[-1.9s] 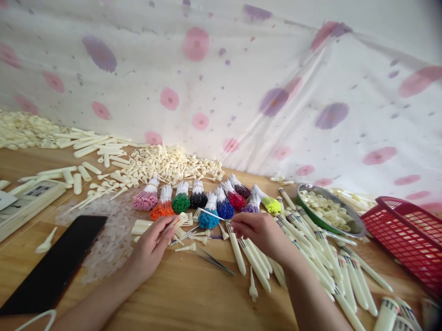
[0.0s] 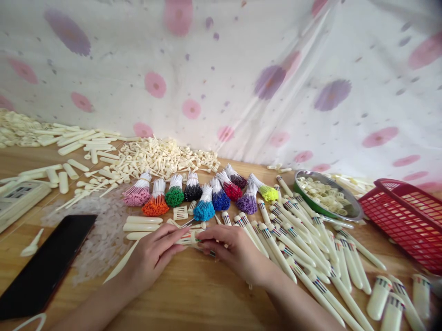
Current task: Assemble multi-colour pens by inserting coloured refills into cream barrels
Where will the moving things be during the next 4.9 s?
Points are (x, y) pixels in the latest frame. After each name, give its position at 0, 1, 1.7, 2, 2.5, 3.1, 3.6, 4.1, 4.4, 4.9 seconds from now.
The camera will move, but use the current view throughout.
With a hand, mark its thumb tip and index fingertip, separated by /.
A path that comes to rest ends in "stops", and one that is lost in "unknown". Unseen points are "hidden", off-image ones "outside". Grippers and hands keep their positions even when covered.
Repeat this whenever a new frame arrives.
cream slotted pen barrel: (189, 237) (175, 236) (180, 239) (180, 239) (181, 240) (182, 240) (182, 242) (190, 246) (189, 243) (187, 244)
left hand: (179, 243)/(191, 229) (168, 235)/(171, 231) (170, 239)/(176, 234) (171, 240)/(177, 234) (172, 240)/(178, 235) (173, 241)/(179, 235) (174, 242)/(180, 236) (177, 249)/(192, 233) stops
right hand: (203, 244)/(194, 243) (209, 248)/(208, 243) (214, 246)/(211, 247) (213, 247)/(210, 248) (211, 245)/(209, 248) (215, 246)/(212, 246) (214, 246)/(211, 249) (219, 246)/(212, 251) (219, 246)/(211, 245) (218, 247)/(213, 250)

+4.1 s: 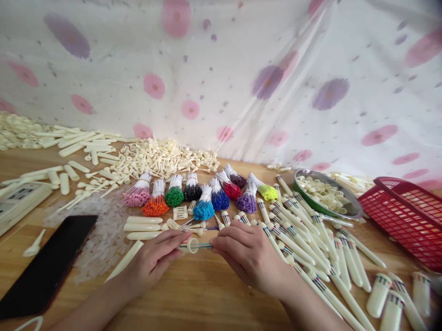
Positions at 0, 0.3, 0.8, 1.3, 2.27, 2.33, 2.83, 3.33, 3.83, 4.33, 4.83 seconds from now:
cream slotted pen barrel: (190, 246) (189, 243) (187, 243) (187, 244) (167, 223) (167, 223) (174, 225) (174, 225) (180, 224) (187, 231) (191, 236)
teal metal tweezers: (209, 246) (207, 244) (207, 245) (207, 246) (199, 246) stops
black-tipped refill: hidden hidden hidden hidden hidden hidden hidden hidden (207, 213) (212, 230) (205, 238)
left hand: (177, 248)/(192, 233) (176, 248)/(190, 232) (176, 247)/(189, 234) (176, 247)/(189, 235) (167, 231)/(164, 219) (167, 231)/(165, 219) (170, 233)/(171, 222) (171, 233)/(172, 222) (170, 232)/(177, 220) (175, 239)/(186, 225) (178, 243)/(190, 231)
right hand: (218, 245)/(212, 249) (218, 245)/(211, 244) (217, 245)/(212, 248) (217, 247)/(211, 250) (199, 250)/(204, 244) (199, 246)/(205, 241) (192, 188)/(198, 191) (194, 193)/(197, 195) (231, 216)/(227, 219) (232, 226)/(221, 228) (220, 238)/(213, 245)

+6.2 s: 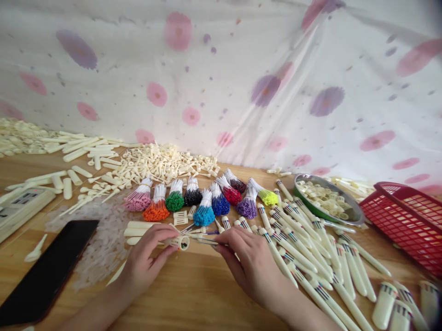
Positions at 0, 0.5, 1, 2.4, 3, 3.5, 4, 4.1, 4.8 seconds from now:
cream slotted pen barrel: (181, 243) (183, 243) (186, 243) (190, 256) (184, 239) (179, 228) (180, 230) (180, 231) (183, 233)
teal metal tweezers: (211, 242) (210, 251) (212, 250) (213, 260) (215, 233) (209, 250) stops
left hand: (171, 241)/(177, 236) (173, 242)/(179, 237) (176, 244)/(182, 237) (174, 257)/(189, 247) (172, 246)/(183, 234) (169, 236)/(176, 225) (169, 238)/(176, 226) (169, 238)/(178, 226) (172, 239)/(180, 228)
right hand: (218, 243)/(216, 249) (212, 252)/(215, 258) (215, 251)/(218, 260) (220, 260)/(218, 269) (218, 237)/(220, 238) (203, 224)/(212, 224) (212, 206)/(213, 203) (213, 205)/(216, 204) (213, 216)/(218, 222)

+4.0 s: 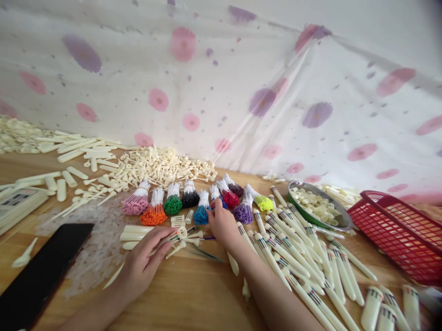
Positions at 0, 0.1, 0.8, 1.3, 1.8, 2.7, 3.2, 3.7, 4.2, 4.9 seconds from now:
cream slotted pen barrel: (178, 234) (179, 235) (181, 238) (184, 251) (191, 260) (192, 268) (194, 269) (188, 256) (183, 254) (179, 246)
teal metal tweezers: (207, 255) (207, 255) (207, 255) (207, 255) (207, 255) (207, 255) (207, 255) (207, 255) (207, 255) (209, 246)
light-blue-tipped refill: hidden hidden (210, 207) (220, 245) (213, 261) (213, 266) (208, 267) hidden hidden hidden
left hand: (167, 243)/(175, 231) (168, 243)/(177, 231) (171, 244)/(178, 232) (177, 254)/(181, 244) (177, 262)/(187, 258) (178, 263)/(187, 267) (178, 264)/(189, 268) (175, 256)/(184, 255) (176, 261)/(180, 248) (172, 251)/(172, 244)
right hand: (210, 211)/(211, 208) (211, 210)/(213, 209) (211, 222)/(216, 228) (239, 250)/(253, 254) (233, 261)/(246, 258) (232, 262)/(243, 259) (224, 266)/(234, 265) (199, 257)/(203, 260) (202, 266)/(206, 248) (207, 249)/(209, 250)

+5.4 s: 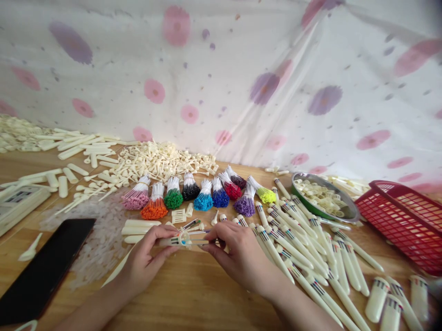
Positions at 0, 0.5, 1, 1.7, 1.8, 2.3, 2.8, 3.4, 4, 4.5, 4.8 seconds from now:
cream slotted pen barrel: (180, 239) (188, 245) (184, 247) (174, 230) (176, 231) (178, 234) (181, 233) (192, 256) (194, 260) stops
teal metal tweezers: (207, 241) (209, 246) (207, 246) (212, 251) stops
dark-blue-tipped refill: hidden hidden hidden hidden hidden hidden (215, 227) (218, 262) stops
left hand: (174, 244)/(173, 237) (175, 250)/(183, 239) (177, 250)/(181, 241) (170, 237)/(169, 230) (171, 238)/(170, 231) (171, 241)/(171, 234) (172, 241)/(178, 229) (176, 256)/(193, 245) (178, 259)/(197, 248) (181, 262)/(199, 249) (182, 263)/(199, 251)
right hand: (205, 244)/(209, 246) (207, 243)/(211, 251) (210, 246)/(214, 253) (212, 219)/(217, 221) (220, 201)/(224, 205) (218, 194)/(221, 196) (236, 245)/(241, 256) (236, 270)/(253, 274) (239, 275)/(256, 276) (238, 275)/(250, 277) (239, 272)/(251, 273)

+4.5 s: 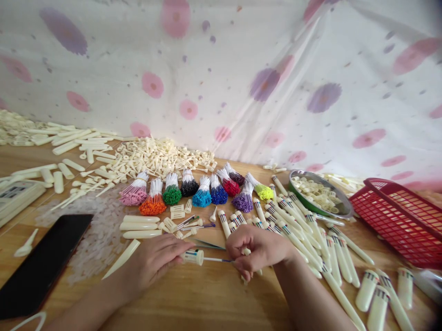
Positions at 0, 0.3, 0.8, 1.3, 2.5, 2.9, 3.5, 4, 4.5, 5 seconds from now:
cream slotted pen barrel: (194, 257) (194, 257) (193, 255) (191, 246) (186, 235) (186, 237) (188, 242) (185, 244) stops
teal metal tweezers: (211, 246) (211, 246) (211, 246) (210, 243) (208, 233) (209, 236) (205, 242) stops
cream plunger stem: hidden hidden hidden hidden (190, 251) (185, 262) (175, 269) (168, 272) stops
left hand: (180, 257)/(198, 244) (181, 257)/(197, 245) (179, 255)/(196, 244) (178, 252)/(190, 237) (177, 244)/(187, 238) (177, 244)/(187, 236) (177, 246)/(192, 233) (175, 246)/(187, 236) stops
right hand: (236, 268)/(248, 270) (237, 266)/(248, 267) (221, 260)/(234, 268) (199, 253)/(208, 241) (208, 235)/(210, 235) (208, 235)/(209, 240) (210, 245)/(207, 248) stops

